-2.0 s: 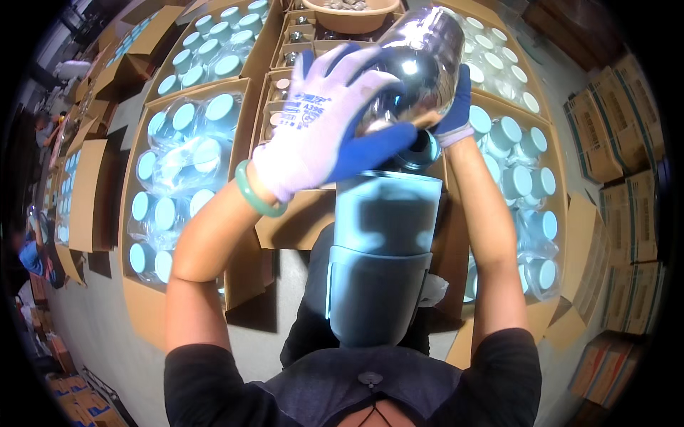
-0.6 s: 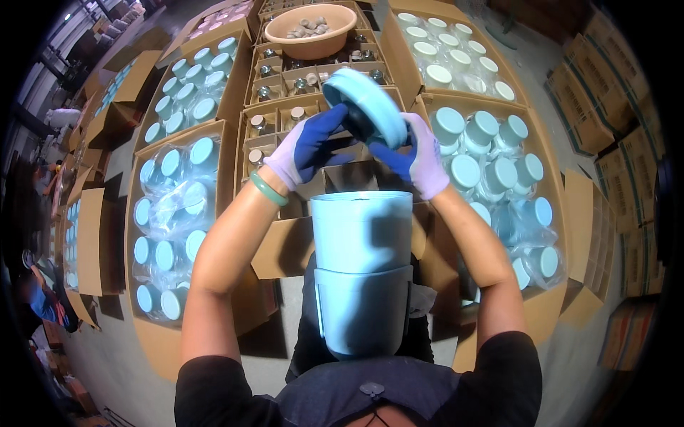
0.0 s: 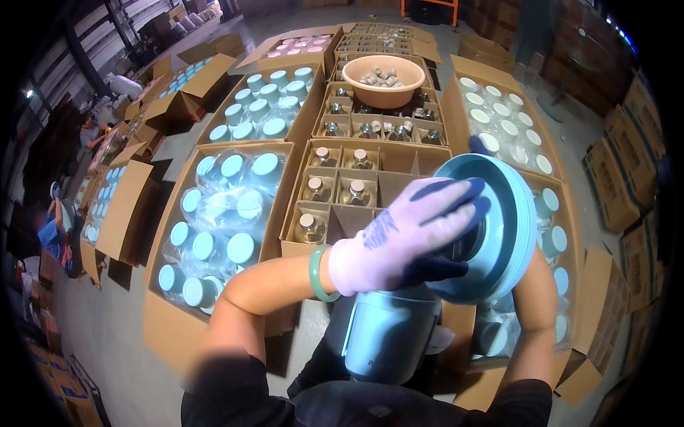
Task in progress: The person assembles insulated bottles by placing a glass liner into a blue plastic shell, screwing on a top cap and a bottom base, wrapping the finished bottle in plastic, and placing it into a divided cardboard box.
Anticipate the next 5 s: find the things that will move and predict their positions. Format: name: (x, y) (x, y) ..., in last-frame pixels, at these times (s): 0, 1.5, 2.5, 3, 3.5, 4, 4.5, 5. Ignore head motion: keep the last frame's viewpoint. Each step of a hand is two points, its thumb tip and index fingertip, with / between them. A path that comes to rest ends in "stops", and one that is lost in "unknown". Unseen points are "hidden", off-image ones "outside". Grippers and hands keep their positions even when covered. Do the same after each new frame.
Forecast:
light blue thermos shell: (390, 333) (390, 333) (414, 299) stops
light blue round base cap: (481, 228) (464, 168) (433, 219) (451, 228) (441, 219) (451, 230) (438, 222) (438, 218)
left hand: (449, 258)/(474, 200) (445, 183)/(469, 147) (397, 196)/(418, 207) (423, 216)/(429, 219) (410, 196)/(422, 208) (426, 217)/(431, 219) (401, 204)/(421, 213) (385, 182)/(410, 178)
right hand: (498, 157)/(459, 144) (493, 180)/(476, 141) (449, 227)/(436, 213) (471, 217)/(443, 222) (462, 201)/(444, 215) (460, 219)/(437, 224) (453, 221)/(442, 215) (467, 227)/(452, 208)

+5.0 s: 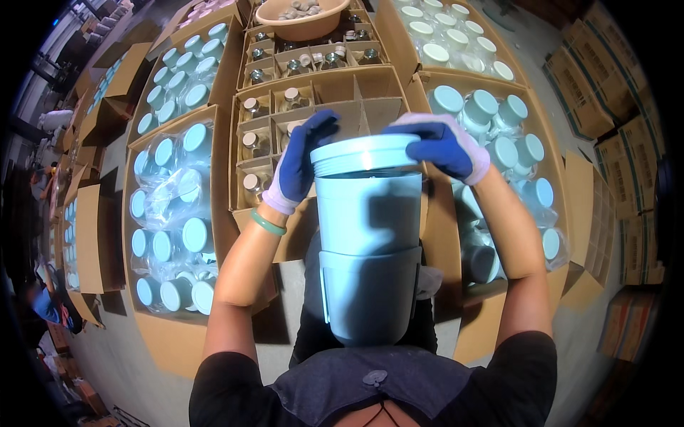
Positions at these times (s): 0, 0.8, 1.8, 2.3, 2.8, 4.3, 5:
light blue round base cap: (366, 154) (391, 161) (368, 155) (393, 163) (368, 167) (374, 172) (368, 177)
left hand: (296, 126)/(328, 111) (364, 149)/(371, 152) (321, 126)/(348, 140) (363, 151)/(368, 149) (315, 134)/(351, 141) (329, 145)/(353, 151) (330, 140)/(346, 171)
right hand: (409, 154)/(386, 134) (401, 161)/(387, 152) (395, 148)/(384, 143) (418, 138)/(384, 149) (421, 148)/(380, 148) (411, 162)/(383, 159) (397, 177)/(373, 162)

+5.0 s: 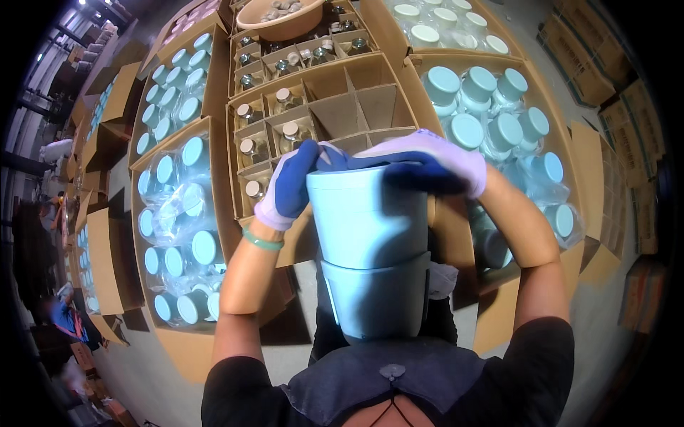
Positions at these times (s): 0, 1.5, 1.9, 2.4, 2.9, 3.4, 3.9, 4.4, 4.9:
light blue thermos shell: (372, 258) (351, 274) (385, 259) (385, 259) (388, 248) (365, 269) (364, 411) (371, 224) (412, 205)
light blue round base cap: (358, 176) (323, 196) (383, 168) (383, 168) (383, 154) (354, 166) hidden hidden hidden
clear plastic bag: (442, 281) (426, 259) (418, 104) (337, 127) (387, 197) (362, 209) (417, 400) (407, 300) (410, 272)
left hand: (312, 144)/(334, 174) (247, 186)/(271, 192) (338, 118)/(330, 93) (306, 203)/(298, 186) (344, 318)/(343, 299) (346, 337)/(340, 326) (367, 424)/outside (406, 143)/(394, 82) (547, 251)/(555, 116)
right hand: (386, 174)/(359, 161) (433, 225)/(425, 209) (407, 83)/(398, 80) (463, 203)/(459, 197) (443, 315)/(431, 308) (375, 293)/(378, 281) (424, 322)/(396, 308) (431, 258)/(424, 256) (458, 243)/(452, 224)

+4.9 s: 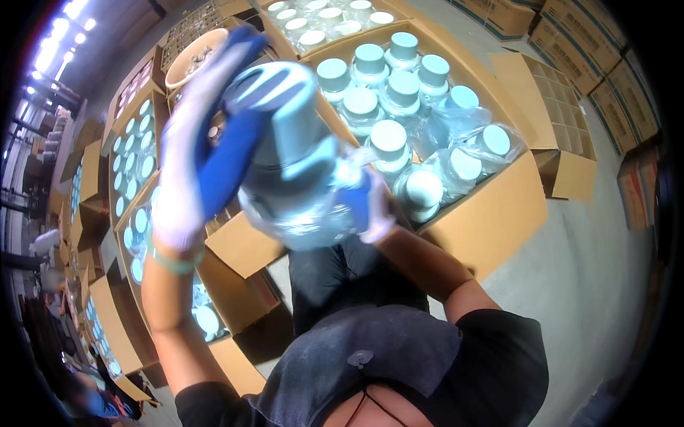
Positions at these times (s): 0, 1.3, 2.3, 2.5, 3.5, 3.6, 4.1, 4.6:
light blue thermos shell: (294, 165) (426, 140) hidden hidden (411, 123) stops
mint green thermos shell: (386, 146) (386, 146) (418, 144) (388, 143) (299, 223) (299, 224) (304, 215) (309, 215)
mint green round base cap: hidden hidden hidden hidden (218, 171) (215, 171) (228, 144) (230, 142)
left hand: (264, 120)/(252, 55) (223, 252)/(217, 230) (242, 254)/(235, 231) (293, 219)/(289, 195) (219, 161)/(232, 145) (220, 169)/(237, 155) (251, 185)/(221, 149) (243, 173)/(216, 138)
right hand: (347, 184)/(339, 171) (412, 113)/(408, 107) (435, 105)/(413, 98) (418, 101)/(392, 78) (255, 149)/(248, 148) (254, 143)/(246, 150) (281, 111)/(272, 116) (290, 105)/(275, 116)

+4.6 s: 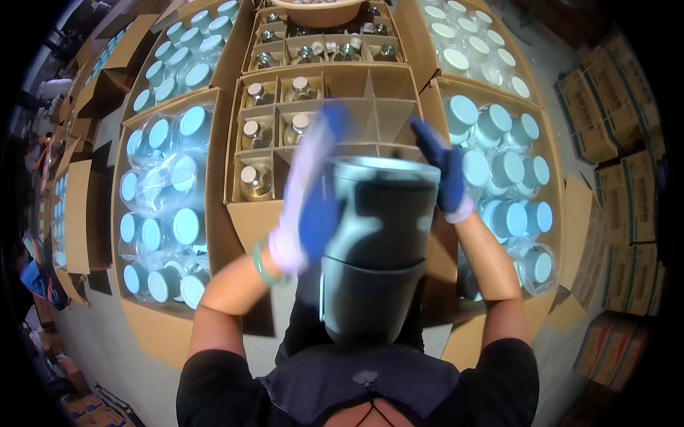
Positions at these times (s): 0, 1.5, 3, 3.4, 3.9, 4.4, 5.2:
mint green thermos shell: (376, 258) (373, 254) (380, 273) (375, 285) stops
mint green round base cap: (387, 169) (392, 146) (414, 149) (398, 92) (433, 182) (442, 236) (401, 217)
silver glass liner: (299, 128) (291, 137) (421, 205) hidden hidden hidden hidden
left hand: (368, 209)/(370, 148) (302, 134)/(292, 116) (370, 204)/(385, 191) (347, 118)/(364, 125) (397, 249)/(394, 144) (380, 346)/(383, 267) (368, 299)/(374, 246)
right hand: (445, 149)/(408, 136) (418, 169)/(430, 155) (423, 158)/(416, 160) (417, 115)/(430, 100) (425, 201)/(458, 146) (465, 184)/(443, 128) (472, 210)/(432, 159)

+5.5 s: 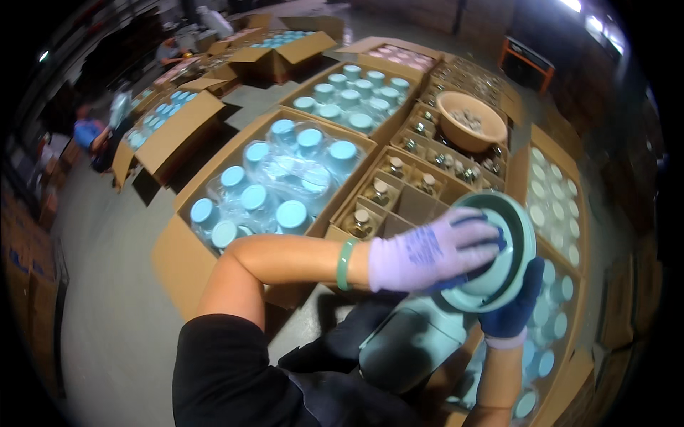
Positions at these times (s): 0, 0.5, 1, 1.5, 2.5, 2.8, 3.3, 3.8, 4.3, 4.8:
mint green thermos shell: (411, 342) (411, 342) (424, 325) (427, 327) (434, 318) (441, 320) (447, 319) (424, 311) (420, 338) (385, 354)
mint green round base cap: (487, 252) (515, 215) (478, 256) (489, 269) (479, 260) (482, 265) (483, 267) (463, 253) (490, 296) (441, 334)
left hand: (465, 276)/(495, 246) (479, 204)/(494, 169) (461, 230)/(472, 235) (475, 255)/(484, 252) (455, 225)/(464, 240) (458, 220)/(468, 233) (450, 218)/(464, 229) (465, 266)/(482, 263) (473, 282)/(487, 270) (447, 305)/(480, 286)
right hand: (536, 267)/(508, 235) (529, 238)/(522, 215) (494, 276)/(485, 254) (501, 260)/(482, 252) (517, 268)/(495, 259) (517, 265)/(496, 254) (519, 262)/(502, 245) (471, 275)/(470, 245) (497, 303)/(486, 284) (449, 346)/(443, 312)

